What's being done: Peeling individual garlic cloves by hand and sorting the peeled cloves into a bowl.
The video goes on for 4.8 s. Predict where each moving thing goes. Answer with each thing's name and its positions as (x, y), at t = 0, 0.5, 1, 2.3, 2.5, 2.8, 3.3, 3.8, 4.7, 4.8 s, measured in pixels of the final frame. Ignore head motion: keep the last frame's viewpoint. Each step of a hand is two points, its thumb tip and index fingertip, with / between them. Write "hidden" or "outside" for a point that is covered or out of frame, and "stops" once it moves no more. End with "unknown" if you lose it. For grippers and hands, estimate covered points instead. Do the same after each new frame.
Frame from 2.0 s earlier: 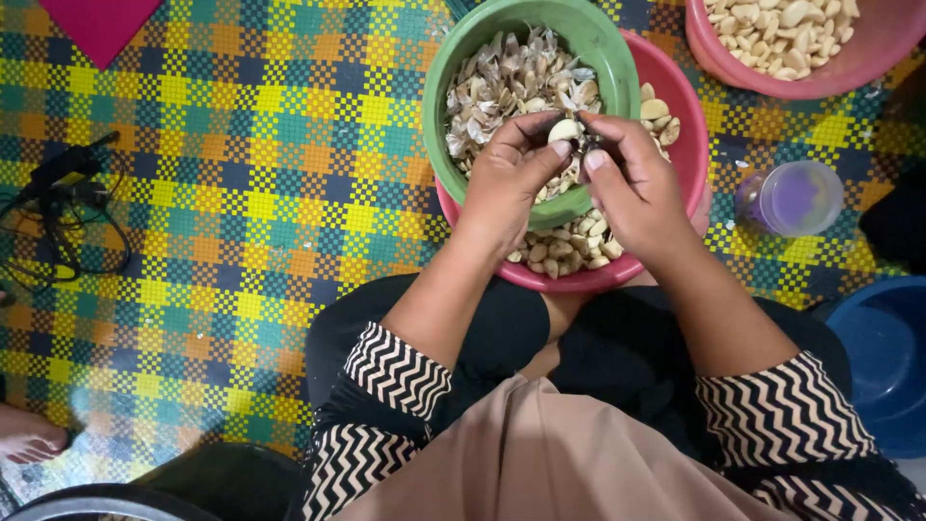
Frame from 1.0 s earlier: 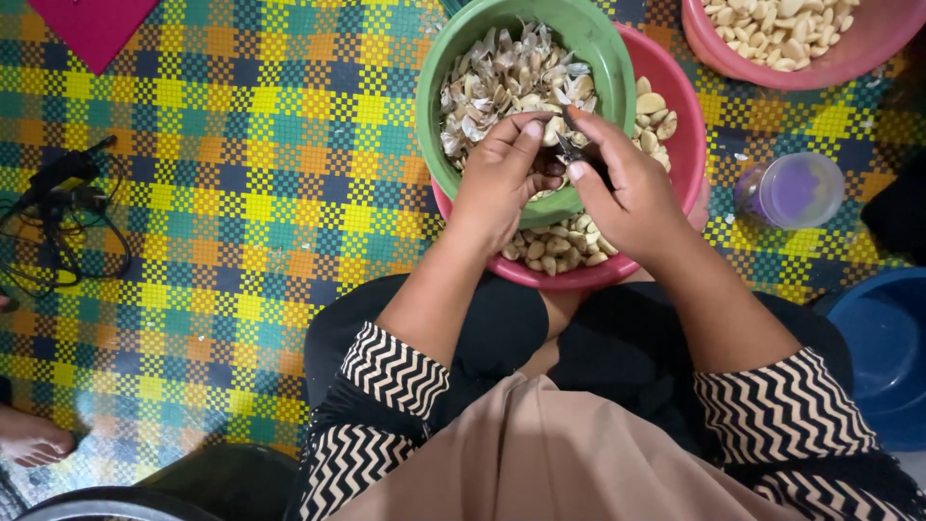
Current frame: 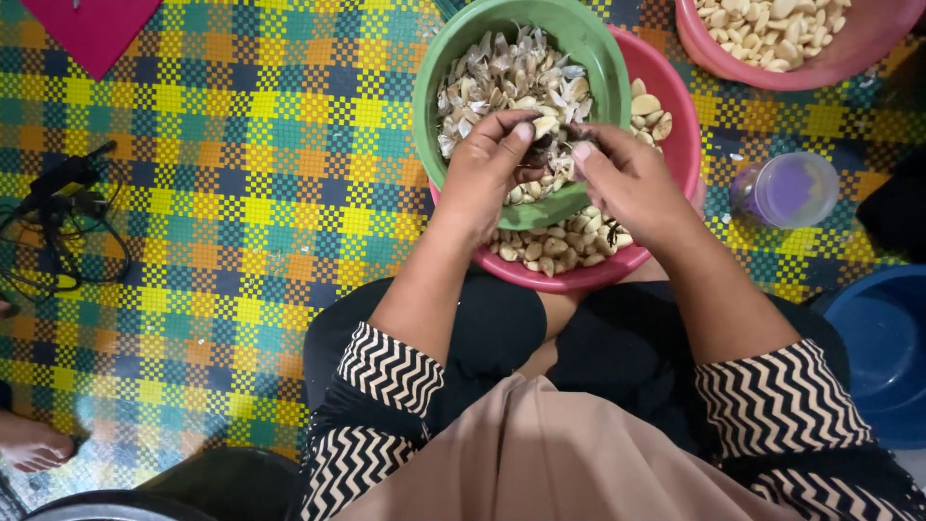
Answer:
small black-handled knife: (577, 140) (608, 146) (648, 92) (585, 121) (605, 131) (577, 132) (573, 135) (575, 135) (561, 134) (560, 135)
garlic clove: (544, 127) (579, 156) hidden hidden hidden hidden hidden hidden hidden hidden
left hand: (525, 127)/(535, 115) (540, 142)/(541, 148) (490, 182)/(503, 183) (533, 134)/(536, 106) (548, 145)/(548, 109) (545, 140)/(544, 113) (539, 134)/(541, 107) (535, 137)/(538, 96) (526, 127)/(524, 111) (528, 127)/(527, 114)
right hand: (588, 150)/(569, 132) (582, 174)/(585, 140) (613, 99)/(622, 46) (594, 133)/(577, 97) (578, 141)/(580, 121) (577, 152)/(561, 104) (574, 145)/(557, 110) (581, 147)/(559, 117) (564, 157)/(556, 101) (566, 156)/(559, 103)

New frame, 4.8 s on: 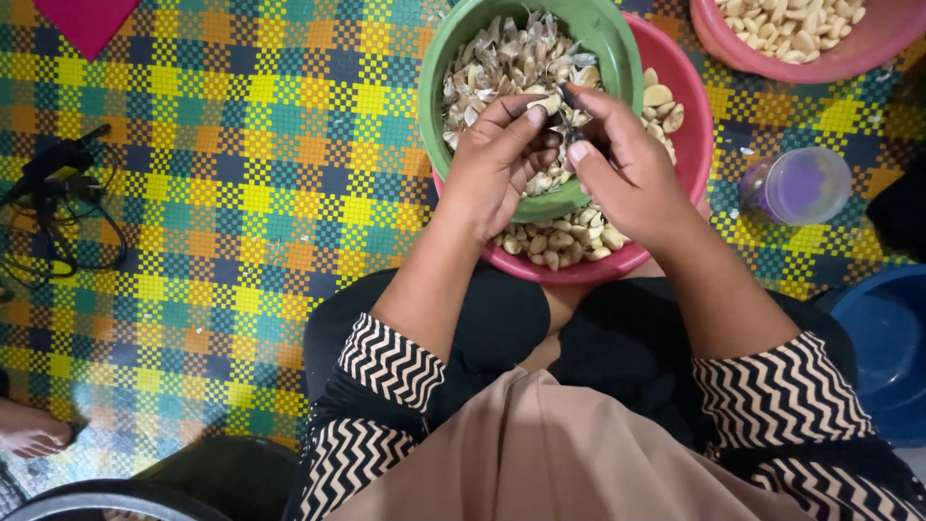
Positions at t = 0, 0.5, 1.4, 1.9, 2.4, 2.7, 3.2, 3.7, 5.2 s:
small black-handled knife: (573, 124) (581, 119) (575, 128) (575, 130) (581, 122) (583, 121) (585, 123) (593, 154) (619, 120)
garlic clove: (544, 106) (534, 95) (552, 103) (551, 105) (557, 112) (555, 108) (558, 110) (552, 114) (559, 121)
left hand: (538, 115)/(538, 102) (531, 108)/(531, 114) (545, 121)/(543, 99) (547, 124)/(544, 105) (551, 132)/(546, 113) (544, 126)/(541, 108) (545, 129)/(544, 109) (539, 129)/(546, 109) (547, 129)/(554, 112)
right hand: (578, 146)/(572, 90) (586, 142)/(573, 89) (577, 142)/(575, 84) (575, 146)/(572, 85) (582, 136)/(571, 90) (587, 137)/(573, 87) (588, 135)/(574, 99) (585, 130)/(570, 106) (585, 135)/(590, 103)

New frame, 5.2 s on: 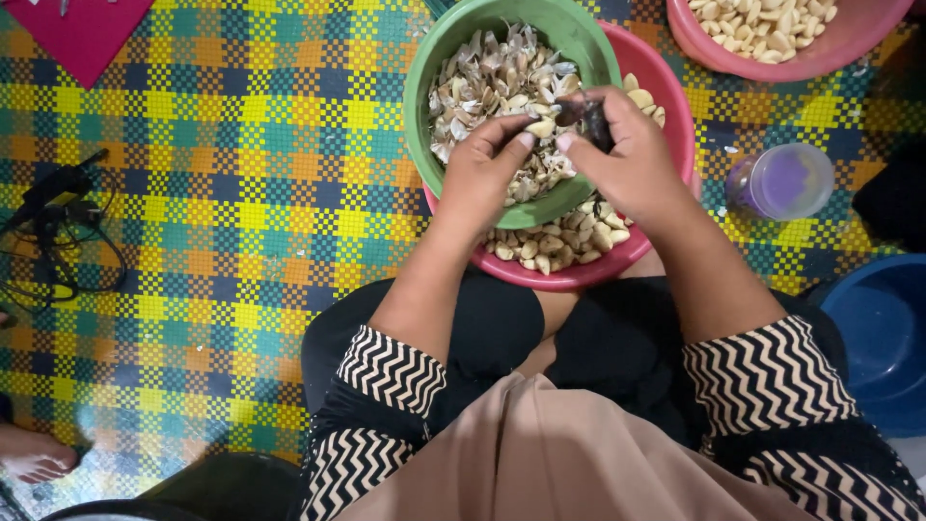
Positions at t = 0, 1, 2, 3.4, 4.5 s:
small black-handled knife: (595, 126) (630, 159) (588, 142) (587, 143) (608, 155)
left hand: (528, 137)/(534, 120) (478, 158)/(484, 158) (523, 141)/(530, 116) (510, 130)/(516, 113) (414, 143)/(382, 92)
right hand: (563, 141)/(566, 110) (626, 175)/(611, 136) (587, 149)/(570, 101) (564, 147)/(558, 131) (594, 165)/(608, 176)

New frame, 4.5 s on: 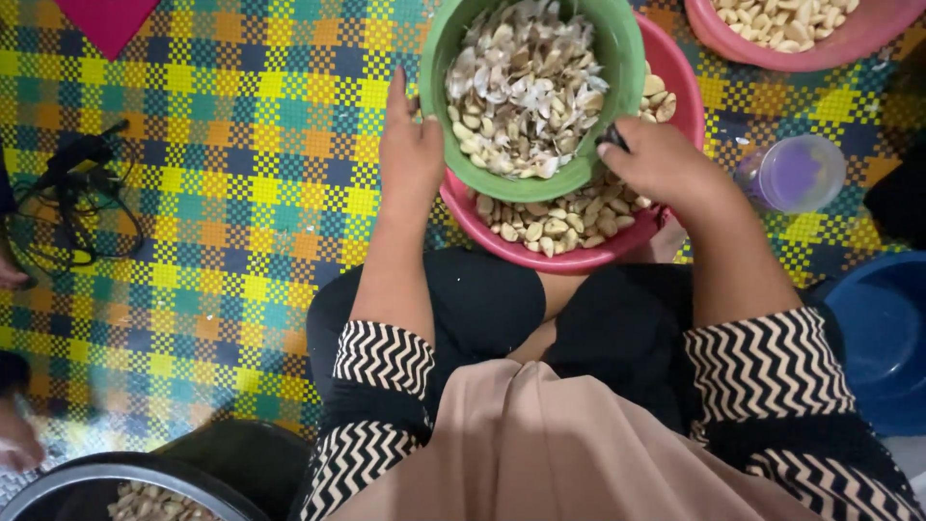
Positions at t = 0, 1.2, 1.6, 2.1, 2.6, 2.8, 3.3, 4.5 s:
small black-handled knife: (615, 139) (581, 117) (549, 128) (565, 118) (573, 121) (550, 130) (549, 130) (593, 114)
left hand: (425, 121)/(397, 70) (530, 124)/(527, 93) (534, 127)/(535, 95) (541, 134)/(533, 91) (531, 126)/(527, 92) (534, 131)/(528, 90) (532, 132)/(530, 96) (526, 133)/(523, 87)
right hand: (601, 148)/(615, 160) (580, 126)/(567, 84) (558, 137)/(545, 95) (566, 123)/(550, 96) (566, 132)/(555, 84) (559, 137)/(549, 90) (555, 144)/(547, 96) (561, 125)/(564, 113)

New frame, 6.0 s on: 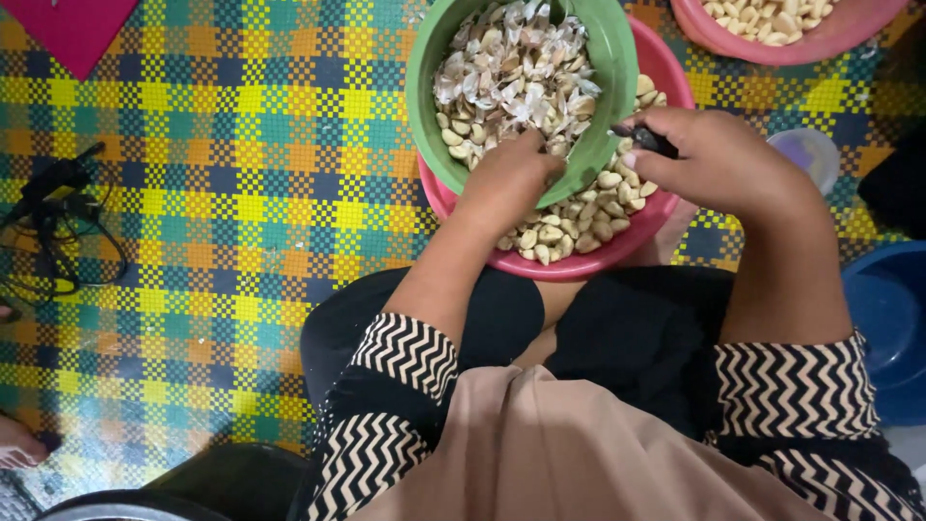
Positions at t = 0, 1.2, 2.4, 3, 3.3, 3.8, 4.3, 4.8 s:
small black-handled knife: (650, 140) (640, 116) (579, 104) (562, 111) (578, 129) (578, 99) (586, 116) (592, 103)
garlic clove: hidden hidden (534, 96) (540, 102) (543, 102) (522, 97) (542, 116) (527, 98)
left hand: (535, 194)/(549, 183) (556, 138)/(553, 122) (535, 117)/(531, 79) (537, 122)/(537, 85) (538, 119)/(539, 82) (510, 101)/(515, 72) (530, 108)/(529, 102) (505, 95)/(506, 106)
right hand: (636, 161)/(624, 129) (624, 129)/(622, 108) (580, 118)/(566, 71) (571, 124)/(559, 88) (580, 108)/(563, 92) (588, 102)/(568, 88) (551, 125)/(567, 91) (568, 108)/(574, 105)

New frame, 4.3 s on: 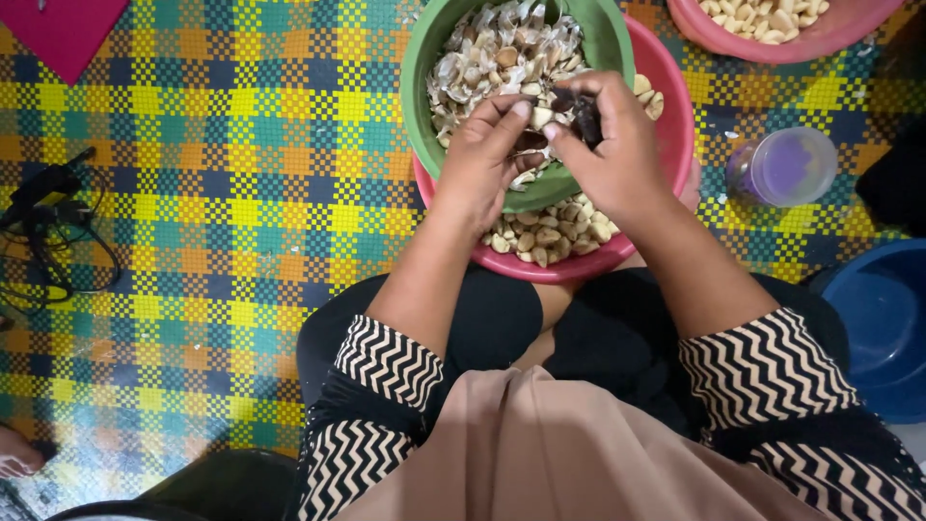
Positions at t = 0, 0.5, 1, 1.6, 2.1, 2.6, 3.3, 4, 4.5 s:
small black-handled knife: (584, 117) (590, 104) (596, 106) (670, 94) (689, 97) (590, 96) (591, 93) (660, 73) (648, 55)
garlic clove: (540, 117) (523, 99) (560, 113) (629, 128) hidden hidden hidden hidden hidden
left hand: (527, 110)/(526, 103) (502, 96)/(503, 107) (538, 111)/(544, 120) (536, 130)/(544, 103) (553, 162)/(567, 144) (543, 115)/(538, 96) (516, 95)/(524, 87) (542, 126)/(542, 116) (516, 122)/(536, 105)
right hand: (548, 127)/(565, 92) (566, 109)/(572, 106) (564, 127)/(565, 88) (647, 123)/(626, 95) (666, 107)/(653, 82) (592, 120)/(576, 82) (599, 110)/(578, 73) (669, 66)/(657, 33) (660, 70)/(643, 33)

